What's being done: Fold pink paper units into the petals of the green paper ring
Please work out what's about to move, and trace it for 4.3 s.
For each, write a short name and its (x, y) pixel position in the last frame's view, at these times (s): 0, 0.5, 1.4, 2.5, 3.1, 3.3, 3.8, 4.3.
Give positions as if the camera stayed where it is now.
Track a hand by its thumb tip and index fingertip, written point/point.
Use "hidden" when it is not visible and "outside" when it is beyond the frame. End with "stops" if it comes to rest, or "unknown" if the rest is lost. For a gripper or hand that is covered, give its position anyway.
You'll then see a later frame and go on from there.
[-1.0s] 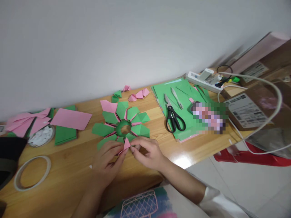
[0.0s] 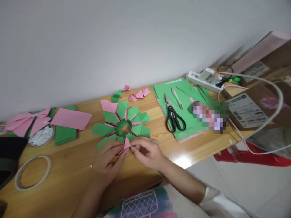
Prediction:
green paper petal ring: (124, 128) (124, 128) (123, 128) (116, 138) (122, 138) (124, 149) (130, 140) (126, 164)
folded pink paper unit: (126, 144) (128, 146) (127, 145) (125, 159) (142, 148) (147, 145) (160, 137) (135, 136)
folded pink paper unit: (109, 107) (109, 107) (109, 107) (109, 107) (109, 110) (100, 135) (110, 131) (126, 169)
left hand: (124, 149)/(127, 149) (125, 149)/(128, 150) (124, 149)/(126, 150) (102, 163)/(103, 154) (80, 136)/(78, 130) (76, 138)/(80, 133) (106, 146)/(107, 134) (115, 184)/(116, 185)
right hand: (133, 149)/(129, 149) (156, 143)/(151, 136) (201, 118)/(209, 112) (200, 125)/(202, 119) (120, 156)/(121, 156) (145, 158)/(140, 156) (123, 162)/(128, 149) (133, 175)/(125, 168)

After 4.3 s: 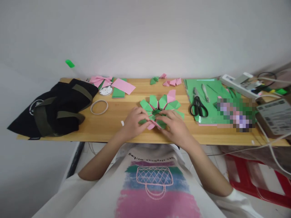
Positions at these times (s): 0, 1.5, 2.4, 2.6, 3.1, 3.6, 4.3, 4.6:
green paper petal ring: (159, 113) (162, 108) stops
folded pink paper unit: (171, 96) (170, 89) stops
folded pink paper unit: (152, 125) (157, 125) (159, 120) (159, 120) (162, 119) (164, 122) (160, 120) (159, 120)
left hand: (150, 121)/(149, 123) (156, 119)/(154, 122) (156, 116)/(153, 122) (156, 115)/(154, 121) (162, 112)/(160, 119) (168, 127)/(163, 119) (158, 123)/(163, 111) (155, 122)/(161, 111)
right hand: (160, 125)/(155, 120) (169, 123)/(168, 121) (167, 116)/(168, 114) (168, 118)/(166, 117) (166, 122)/(163, 119) stops

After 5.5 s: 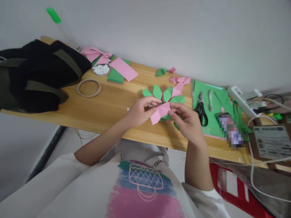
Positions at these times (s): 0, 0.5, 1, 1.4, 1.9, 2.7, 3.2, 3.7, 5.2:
green paper petal ring: (163, 105) (168, 107) (164, 106) (165, 105) (167, 110) (162, 114) (161, 117) stops
folded pink paper unit: (178, 90) (177, 90) (173, 92) (171, 93) (174, 95) stops
folded pink paper unit: (160, 113) (162, 105) (156, 103) (155, 105) (158, 114) (168, 122) (168, 132) (160, 132) (159, 130)
left hand: (157, 109)/(162, 104) (158, 100)/(163, 96) (158, 95)/(160, 94) (160, 96)/(159, 102) (163, 105)/(165, 101) (162, 126)/(157, 128) (162, 131)/(155, 132) (154, 137)/(154, 136) (152, 132)/(156, 135)
right hand: (168, 112)/(166, 105) (173, 109)/(173, 99) (169, 103)/(168, 95) (169, 101)/(165, 94) (165, 111)/(164, 111) (168, 121)/(169, 110) (169, 136)/(166, 128) (169, 130)/(164, 132) (167, 130)/(163, 131)

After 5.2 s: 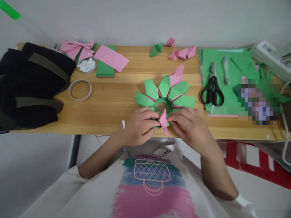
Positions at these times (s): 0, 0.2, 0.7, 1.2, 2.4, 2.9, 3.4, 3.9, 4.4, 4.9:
green paper petal ring: (162, 107) (162, 106) (163, 106) (163, 107) (160, 106) (162, 105) (163, 105) (166, 103) (166, 102) (168, 100)
folded pink paper unit: (176, 76) (176, 76) (176, 76) (176, 76) (177, 76) (178, 75) (180, 75) (180, 75) (184, 74) (178, 69)
folded pink paper unit: (164, 122) (164, 121) (166, 125) (166, 130) (161, 124) (160, 123) (161, 121) (162, 118) (163, 113) (177, 121)
left hand: (155, 126)/(160, 128) (156, 126)/(161, 127) (157, 127)/(165, 126) (157, 128)/(164, 128) (165, 132)/(160, 126) (158, 124)/(158, 124) (161, 117)/(158, 122) (163, 122)/(162, 117) (160, 113)/(163, 111) (162, 114)/(170, 124)
right hand: (172, 121)/(168, 122) (170, 126)/(167, 122) (168, 128)/(159, 116) (168, 129)/(165, 125) (166, 126)/(160, 109) (164, 116)/(160, 115) (167, 116)/(158, 99) (168, 116)/(167, 116) (171, 116)/(171, 115) (179, 126)/(177, 124)

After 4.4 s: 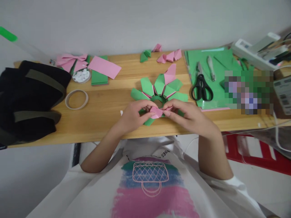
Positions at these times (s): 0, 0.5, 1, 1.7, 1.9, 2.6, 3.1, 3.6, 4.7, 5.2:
green paper petal ring: (158, 102) (159, 100) (159, 100) (158, 99) (158, 99) (154, 91) stops
folded pink paper unit: (170, 74) (164, 71) (164, 71) (164, 71) (164, 71) (146, 62) (146, 64) (152, 63) stops
folded pink paper unit: (156, 113) (170, 118) (170, 120) (168, 122) (168, 120) (174, 98) (173, 99) (170, 108) (166, 113) (162, 113)
left hand: (154, 112)/(156, 111) (155, 113)/(164, 122) (157, 114)/(163, 124) (156, 115)/(163, 121) (156, 114)/(163, 121) (165, 98)/(169, 94) (169, 117)/(161, 108) (154, 112)/(157, 111) (148, 115)/(155, 111) (150, 115)/(156, 113)
right hand: (164, 114)/(163, 113) (172, 123)/(170, 121) (170, 123)/(169, 115) (173, 123)/(170, 111) (174, 121)/(167, 108) (170, 102)/(168, 100) (171, 99)/(172, 102) (171, 112)/(164, 108) (167, 116)/(161, 112) (165, 115)/(160, 111)

